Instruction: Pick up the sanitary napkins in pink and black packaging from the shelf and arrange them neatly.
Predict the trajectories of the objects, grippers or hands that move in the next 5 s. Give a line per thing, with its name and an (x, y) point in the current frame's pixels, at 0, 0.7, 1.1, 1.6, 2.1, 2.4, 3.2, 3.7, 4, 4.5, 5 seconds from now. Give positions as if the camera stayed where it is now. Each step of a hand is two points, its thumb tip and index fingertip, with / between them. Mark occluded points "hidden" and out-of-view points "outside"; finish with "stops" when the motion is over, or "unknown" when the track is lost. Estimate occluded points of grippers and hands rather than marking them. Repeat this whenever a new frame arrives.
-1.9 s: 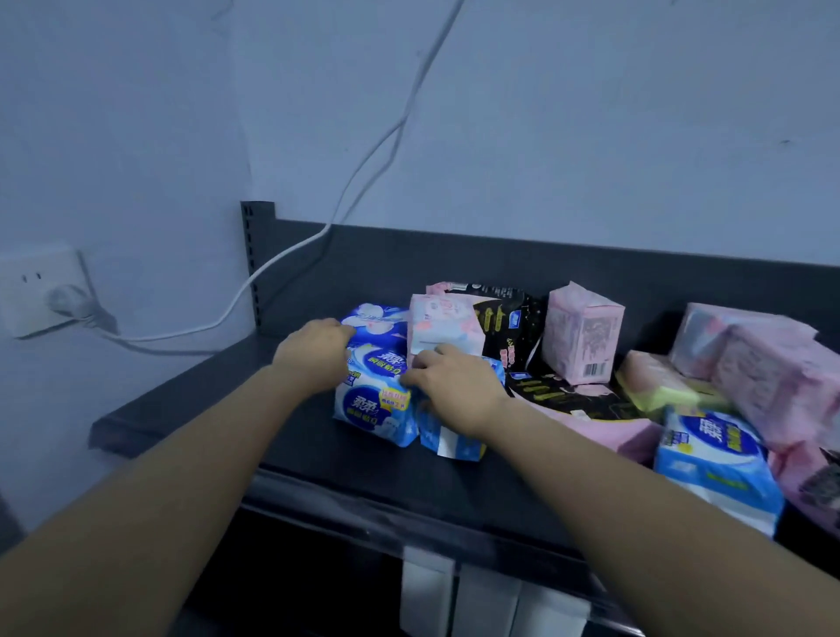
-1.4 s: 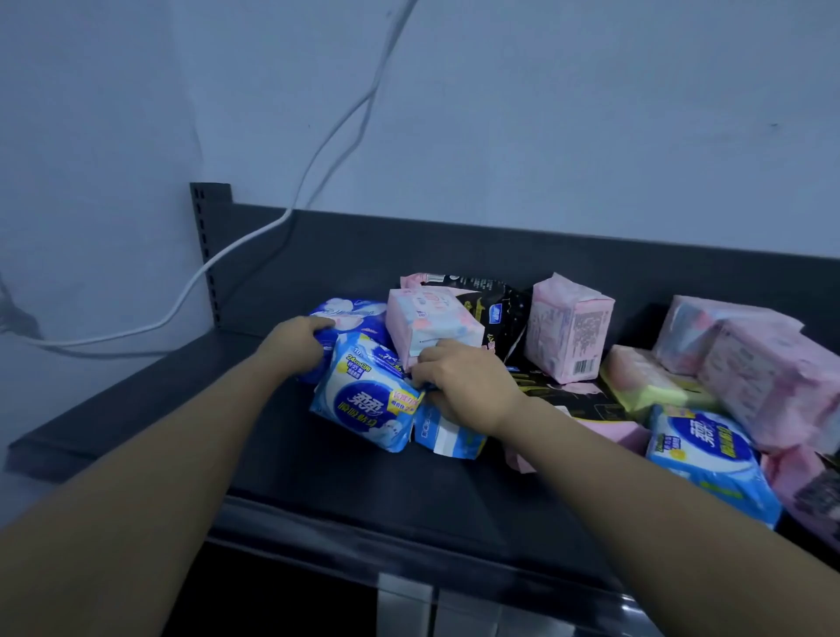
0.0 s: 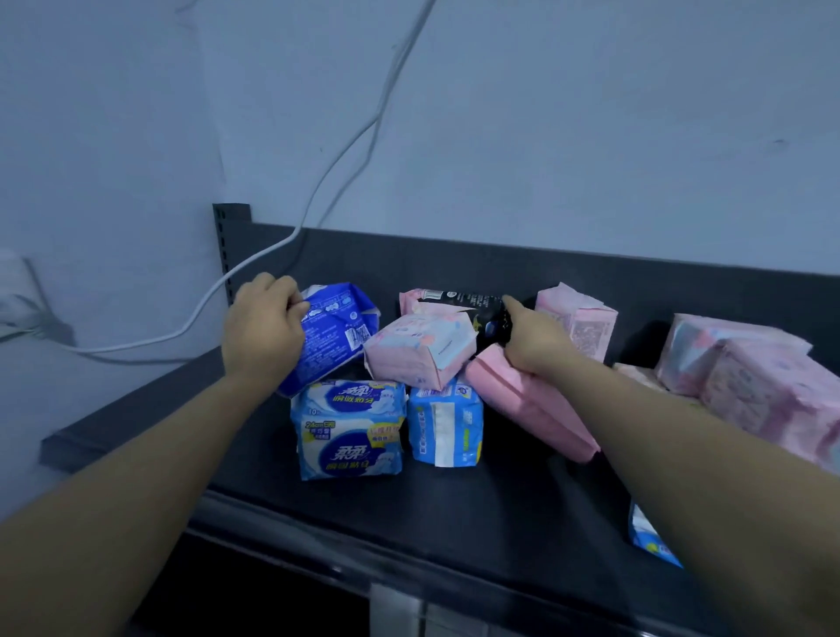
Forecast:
dark blue sanitary napkin pack: (328, 334) (329, 324) (355, 308) outside hidden hidden hidden hidden hidden hidden hidden
pair of pink and black napkin packs: (499, 357) (504, 313) (534, 277) (409, 435) hidden hidden hidden hidden hidden hidden hidden
left hand: (297, 302)/(292, 313) (298, 269)/(291, 290) (291, 237)/(282, 258) outside unknown
right hand: (503, 339)/(504, 301) (539, 309)/(541, 308) (578, 253)/(573, 242) (482, 324)/(445, 300) unknown

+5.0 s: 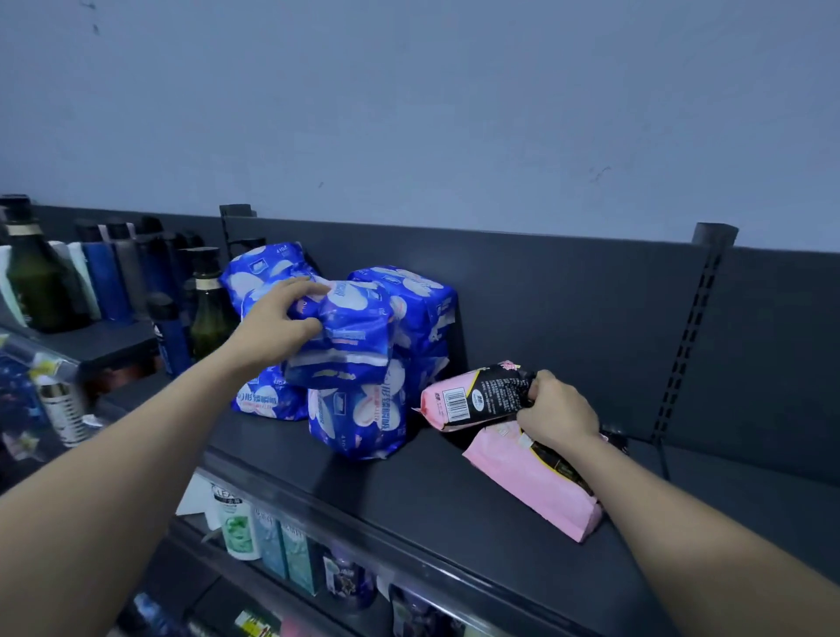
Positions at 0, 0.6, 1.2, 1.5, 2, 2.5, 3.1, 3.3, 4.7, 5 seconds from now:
dark blue sanitary napkin pack: (341, 334) (304, 362) (284, 413) (293, 416) (288, 415) (288, 415) (288, 415) (288, 415) hidden hidden
pair of pink and black napkin packs: (509, 436) (508, 439) (503, 439) (505, 442) (491, 452) (506, 433) (520, 432) (539, 440) hidden hidden
left hand: (319, 320)/(330, 284) (241, 373)/(252, 345) (269, 438)/(264, 379) (287, 393)/(262, 347) (401, 418)/(413, 367) (449, 446)/(450, 403) (491, 429)/(470, 401) (539, 447)/(521, 415) unknown
right hand: (537, 411)/(536, 396) (534, 409)/(534, 395) (537, 418)/(535, 403) (534, 427)/(530, 414) (507, 453)/(511, 444) (577, 490)/(557, 426) (600, 492)/(610, 441) (677, 540)/(694, 484) unknown

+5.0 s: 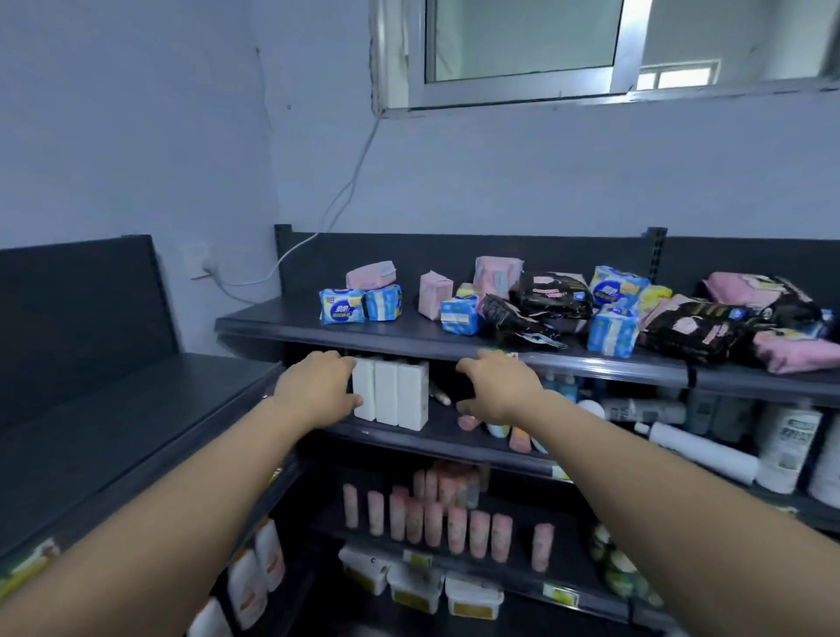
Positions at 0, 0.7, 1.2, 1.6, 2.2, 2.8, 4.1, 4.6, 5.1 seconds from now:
bunch of pink and black napkin packs: (541, 307) (541, 307) (548, 300) (549, 289) (550, 298) (642, 241) (722, 287) (745, 298) (757, 306)
pink and black napkin pack: (692, 328) (692, 328) (692, 328) (692, 328) (696, 322) (696, 292) (758, 282) (807, 274) (799, 273)
pink and black napkin pack: (759, 297) (759, 297) (759, 297) (759, 297) (759, 297) (759, 297) outside outside outside
left hand: (363, 395)/(352, 362) (470, 343)/(469, 317) (522, 325)/(528, 313) (546, 316)/(544, 318) (526, 270)/(524, 273) (631, 194)/(623, 212) (726, 236)/(711, 248) (757, 247)/(742, 254) (772, 241)/(756, 248)
right hand: (459, 403)/(460, 369) (535, 353)/(539, 331) (573, 327)/(576, 311) (575, 288)/(572, 287) (656, 343)/(693, 327) (758, 276)/(746, 271) (814, 264)/(804, 261) outside outside

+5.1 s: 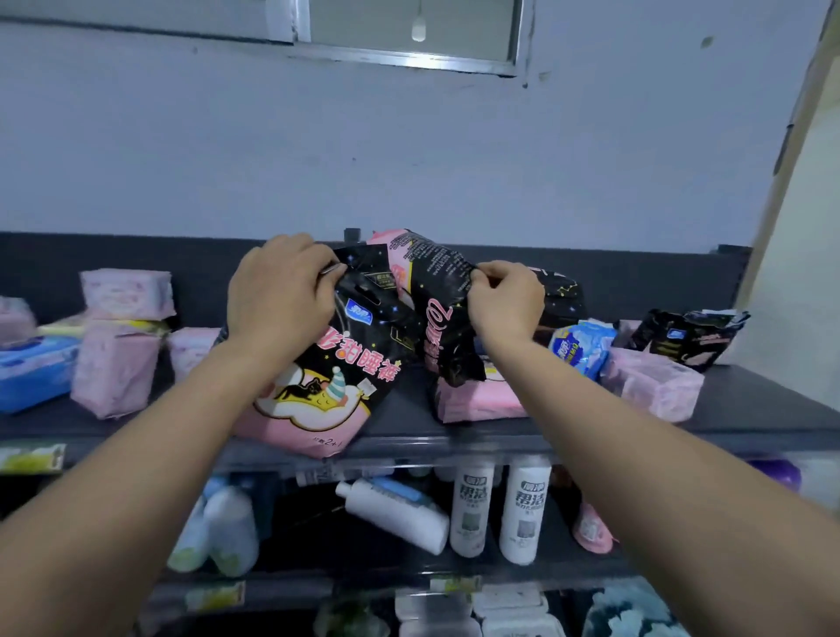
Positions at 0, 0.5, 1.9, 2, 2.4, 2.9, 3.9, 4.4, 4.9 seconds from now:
bunch of pink and black napkin packs: (331, 364) outside hidden hidden hidden hidden hidden hidden hidden
pink and black napkin pack: (433, 299) (274, 419) hidden hidden hidden hidden hidden hidden hidden
pink and black napkin pack: (556, 297) (415, 341) hidden hidden hidden hidden hidden hidden hidden
left hand: (335, 261)/(329, 270) (43, 398)/(37, 414) unknown
right hand: (482, 269)/(474, 266) (329, 342)/(312, 353) unknown

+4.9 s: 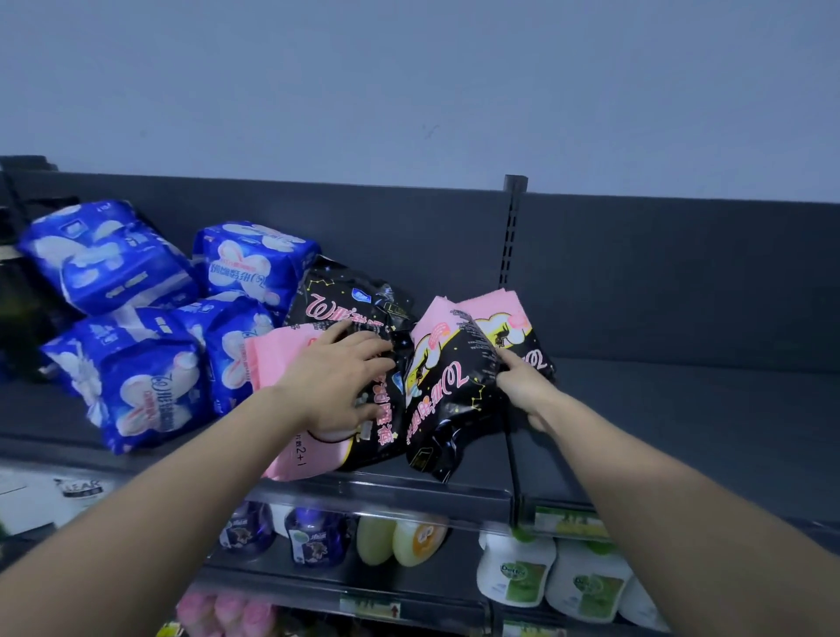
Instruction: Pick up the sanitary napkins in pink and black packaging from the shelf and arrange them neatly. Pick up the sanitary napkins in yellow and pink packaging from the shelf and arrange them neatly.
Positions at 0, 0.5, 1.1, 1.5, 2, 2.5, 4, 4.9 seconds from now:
bunch of pink and black napkin packs: (328, 381) (330, 378) (383, 381) hidden hidden hidden hidden hidden
pink and black napkin pack: (449, 386) (476, 394) (476, 394) hidden hidden hidden hidden hidden
left hand: (392, 407)/(403, 356) (445, 375)/(430, 363) (672, 439)/(668, 387) outside unknown
right hand: (497, 385)/(476, 352) (565, 409)/(569, 383) outside outside unknown

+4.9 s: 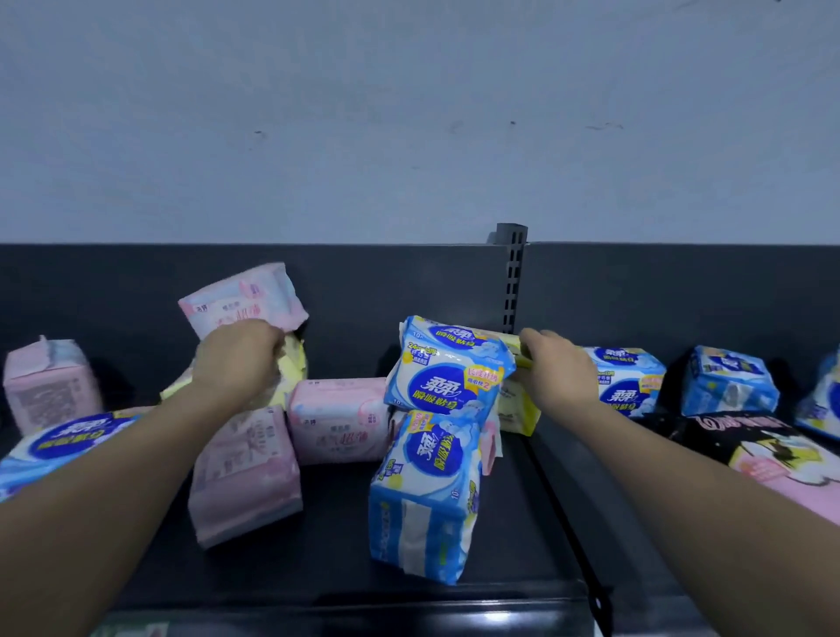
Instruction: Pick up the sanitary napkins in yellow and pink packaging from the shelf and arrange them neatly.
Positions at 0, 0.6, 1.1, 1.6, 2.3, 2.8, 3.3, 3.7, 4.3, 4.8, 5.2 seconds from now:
yellow napkin pack: (262, 374) (416, 274) (660, 370) (583, 395) (596, 480) (563, 449) (612, 441) (617, 446) (615, 457) (611, 414) (453, 476)
yellow napkin pack: (514, 384) (600, 354) (719, 442) (737, 462) (734, 481) (763, 482) outside outside outside hidden hidden
pink and black napkin pack: (768, 460) (768, 460) (768, 460) (768, 460) (768, 460) (789, 484) outside outside outside (839, 272) (689, 311)
black and pink napkin pack: hidden hidden outside outside outside outside outside outside outside outside (769, 293)
left hand: (265, 356)/(274, 356) (389, 215)/(395, 206) (647, 312)/(658, 312) (638, 447)/(589, 413) (684, 401)/(648, 382) (666, 403)/(657, 414) (713, 377)/(706, 381) (720, 379)/(709, 375) (692, 366)/(699, 368) (649, 334)/(664, 334) (502, 367)/(504, 383)
right hand: (525, 362)/(530, 358) (609, 319)/(631, 328) (707, 357)/(707, 362) (670, 408)/(664, 390) (707, 435)/(694, 434) (782, 505)/(773, 458) outside outside outside outside (829, 257)/(789, 279)

